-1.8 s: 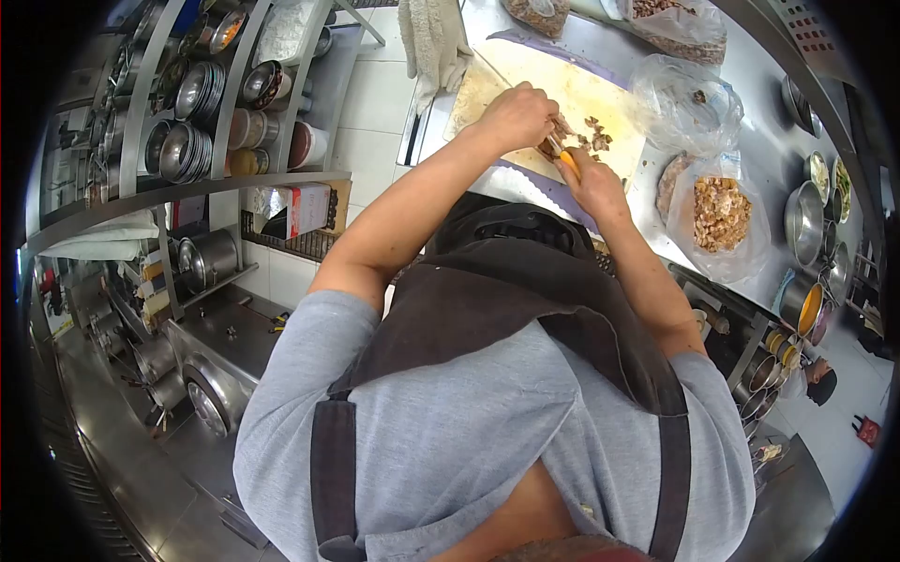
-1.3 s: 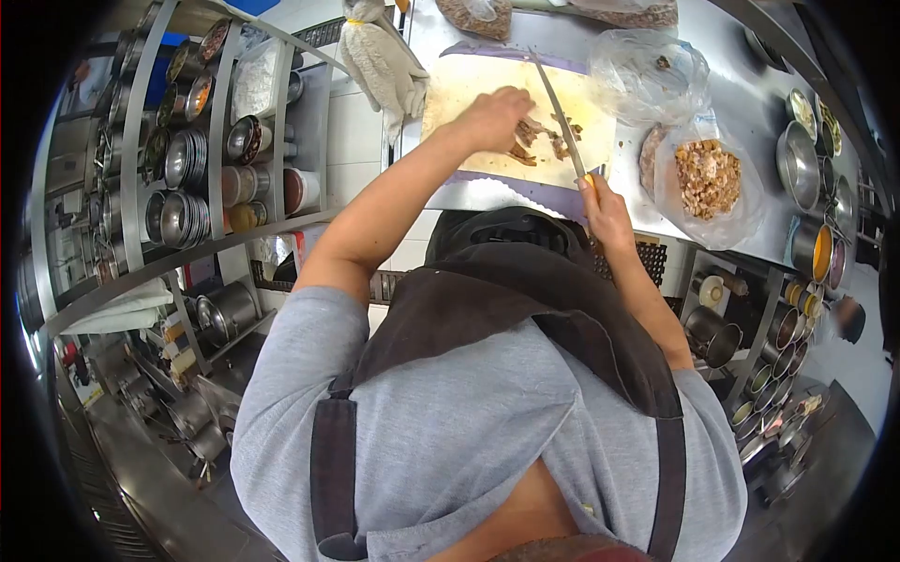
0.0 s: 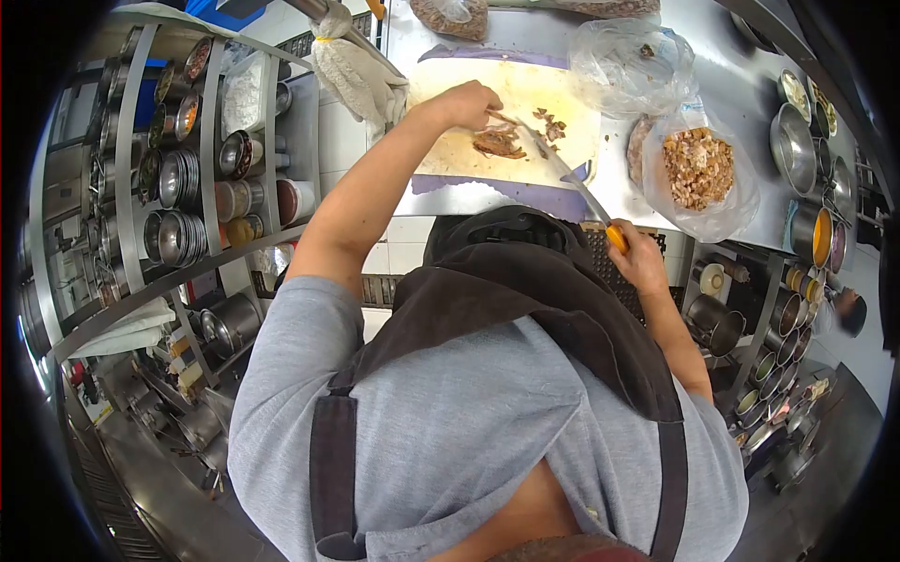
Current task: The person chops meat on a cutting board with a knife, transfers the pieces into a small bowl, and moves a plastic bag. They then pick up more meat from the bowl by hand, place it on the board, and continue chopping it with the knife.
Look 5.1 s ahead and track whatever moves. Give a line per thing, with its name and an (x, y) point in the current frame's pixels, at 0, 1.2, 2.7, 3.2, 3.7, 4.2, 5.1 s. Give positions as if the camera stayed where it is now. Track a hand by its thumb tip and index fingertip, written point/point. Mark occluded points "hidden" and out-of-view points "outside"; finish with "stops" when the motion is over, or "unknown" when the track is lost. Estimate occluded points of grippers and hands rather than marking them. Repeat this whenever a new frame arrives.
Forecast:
knife with orange handle: (579, 188) (507, 124) (512, 147) (496, 124) (510, 144) (509, 148) (496, 141)
left hand: (485, 113)/(495, 106) (500, 151)/(494, 129) (489, 136)/(491, 130) (494, 145)/(493, 132) (489, 149)/(480, 118) (475, 132)/(477, 123) (470, 134)/(473, 124)
right hand: (609, 240)/(615, 220) (529, 152)/(533, 154) (539, 175)/(543, 178) (520, 150)/(524, 155) (531, 166)/(536, 169) (535, 172)/(540, 174) (523, 164)/(529, 168)

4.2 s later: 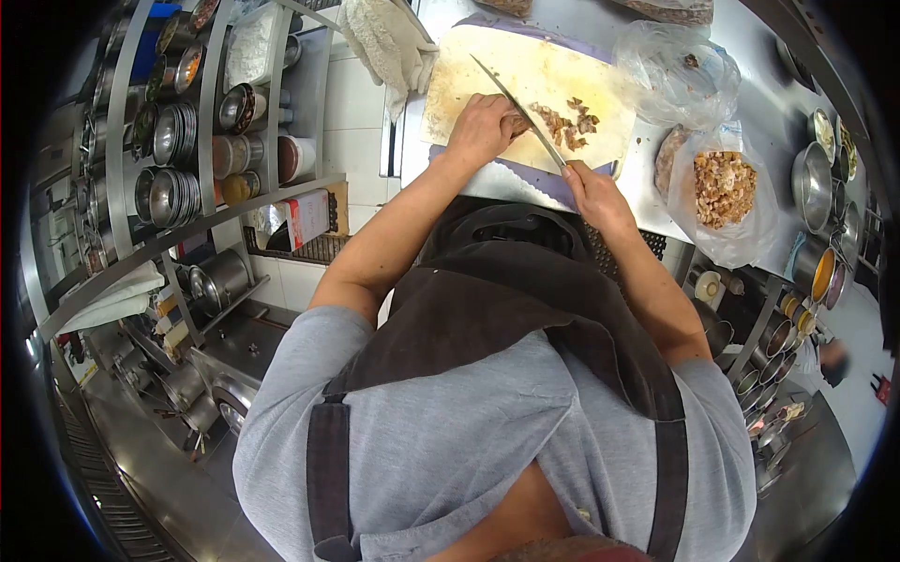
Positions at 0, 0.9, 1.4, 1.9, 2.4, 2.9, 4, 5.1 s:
knife with orange handle: (541, 136) (529, 127) (525, 116) (505, 106) (518, 129) (511, 113) (501, 124) (521, 124)
left hand: (507, 114)/(511, 105) (501, 114)/(505, 105) (496, 117)/(497, 107) (498, 112)/(498, 108) (491, 112)/(492, 109) (495, 117)/(499, 111) (483, 117)/(484, 114) (503, 127)/(506, 114)
right hand: (566, 167)/(569, 169) (555, 156)/(559, 161) (553, 147)/(555, 153) (527, 132)/(533, 138) (547, 160)/(552, 165) (532, 139)/(538, 147) (526, 154)/(531, 158) (544, 157)/(544, 162)

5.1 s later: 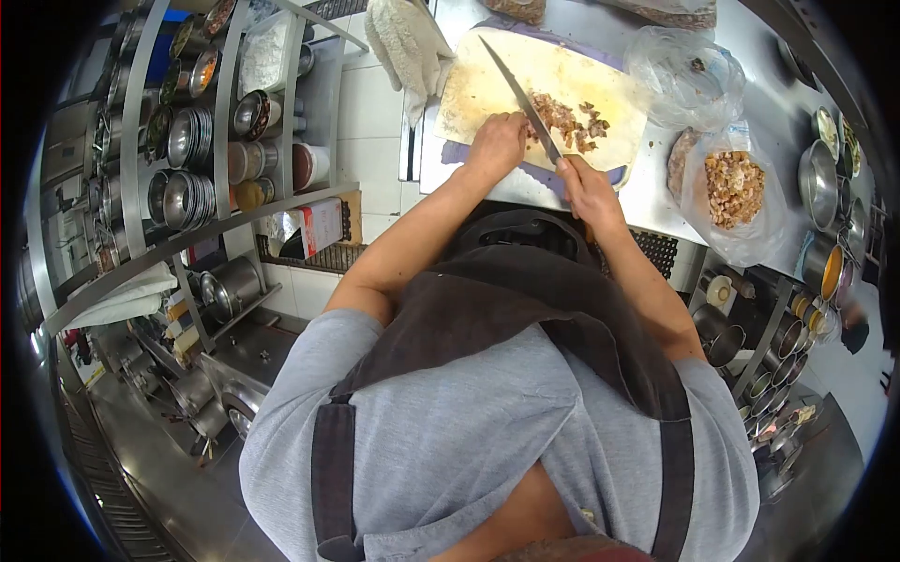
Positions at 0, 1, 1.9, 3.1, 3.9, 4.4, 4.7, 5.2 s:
knife with orange handle: (539, 128) (587, 169) (537, 185) (690, 273) (707, 254) (617, 204) (616, 189) (614, 212)
portion of cooked meat: (550, 121) (561, 119) (550, 132) (755, 202) hidden hidden hidden hidden
left hand: (520, 132)/(523, 119) (542, 111)/(540, 86) (564, 127)/(569, 105) (780, 198)/(776, 192) (656, 149)/(658, 150) (546, 89)/(549, 88) (532, 121)/(536, 122) (740, 154)/(748, 149)
right hand: (562, 160)/(562, 165) (583, 224)/(598, 214) (513, 207)/(537, 191) (674, 296)/(689, 285) (683, 292)/(701, 281) (622, 259)/(637, 238) (622, 243)/(635, 221) (624, 257)/(639, 239)

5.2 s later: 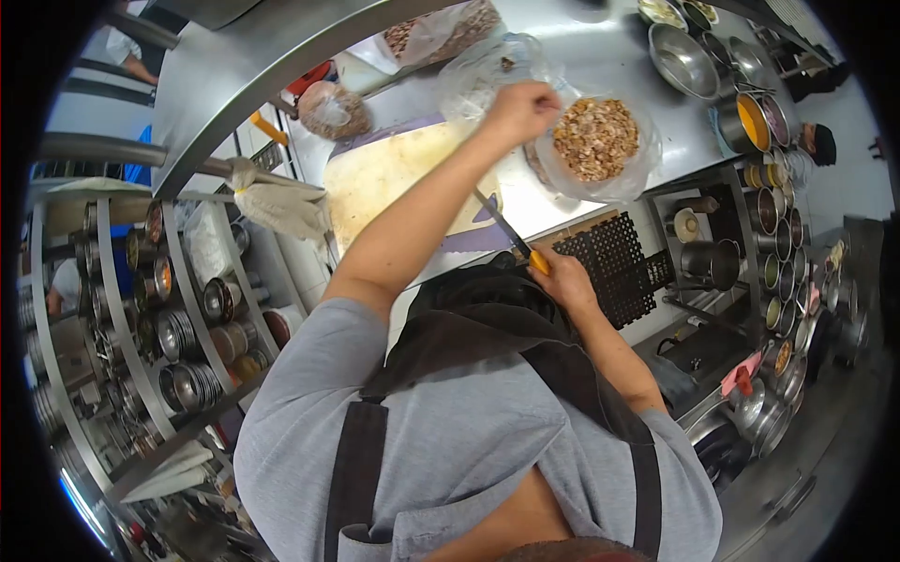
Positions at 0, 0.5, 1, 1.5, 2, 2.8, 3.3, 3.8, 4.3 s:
knife with orange handle: (512, 235) (471, 184) (465, 172) (465, 172) (465, 172) (465, 172) (465, 172) (465, 172) hidden
empty clear plastic bag: (489, 73) (489, 73) (489, 73) (501, 80) (520, 83) (334, 294) (247, 316) (246, 277) (236, 186)
left hand: (553, 111)/(557, 100) (440, 166)/(441, 154) (415, 186)/(417, 174) (474, 110)/(486, 103) (525, 50)/(531, 51) (291, 314)/(278, 276) (213, 341)/(209, 333) (214, 296)/(213, 292) (199, 196)/(201, 192)
right hand: (532, 266)/(537, 243) (502, 217)/(502, 190) (336, 401)/(332, 386) (372, 489)/(411, 489) (519, 348)/(524, 345) (335, 312)/(310, 280) (229, 342)/(220, 327) (283, 267)/(288, 266) (255, 138)/(257, 138)

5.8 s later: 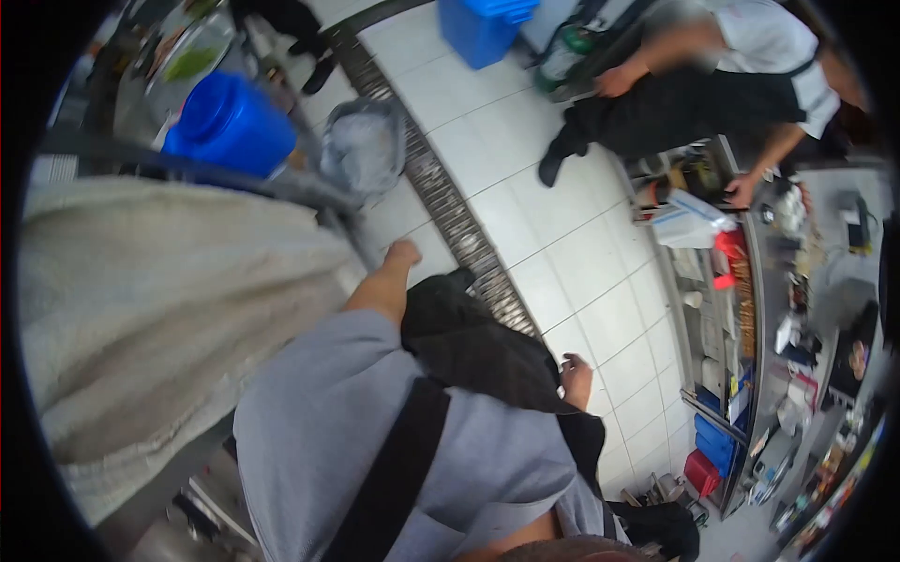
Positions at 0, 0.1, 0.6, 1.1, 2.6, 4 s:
left hand: (412, 257)/(409, 253) (429, 256)/(424, 252) (458, 225)/(455, 220) (445, 276)/(445, 264) (271, 531)/(274, 531) outside
right hand: (568, 357)/(565, 351) (568, 361)/(565, 355) (549, 401)/(547, 393) (456, 441)/(455, 443) (235, 474)/(233, 465) (318, 547)/(315, 544)

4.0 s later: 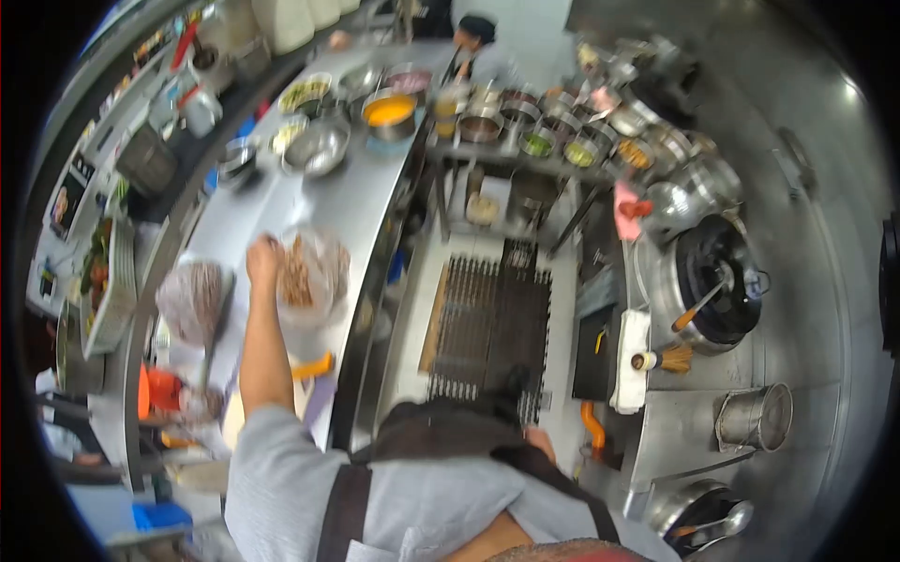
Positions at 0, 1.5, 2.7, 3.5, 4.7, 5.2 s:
small white bowl of meat: hidden (331, 216) (365, 203) (309, 367) (247, 311) (239, 319)
left hand: (275, 243)/(272, 238) (329, 228)/(326, 228) (361, 205)/(360, 207) (304, 379)/(312, 377) (249, 322)/(248, 322) (239, 326)/(236, 321)
right hand: (517, 429)/(522, 431) (516, 348)/(515, 356) (525, 352)/(523, 358) (549, 315)/(553, 316) (319, 356)/(324, 353) (297, 378)/(297, 371)

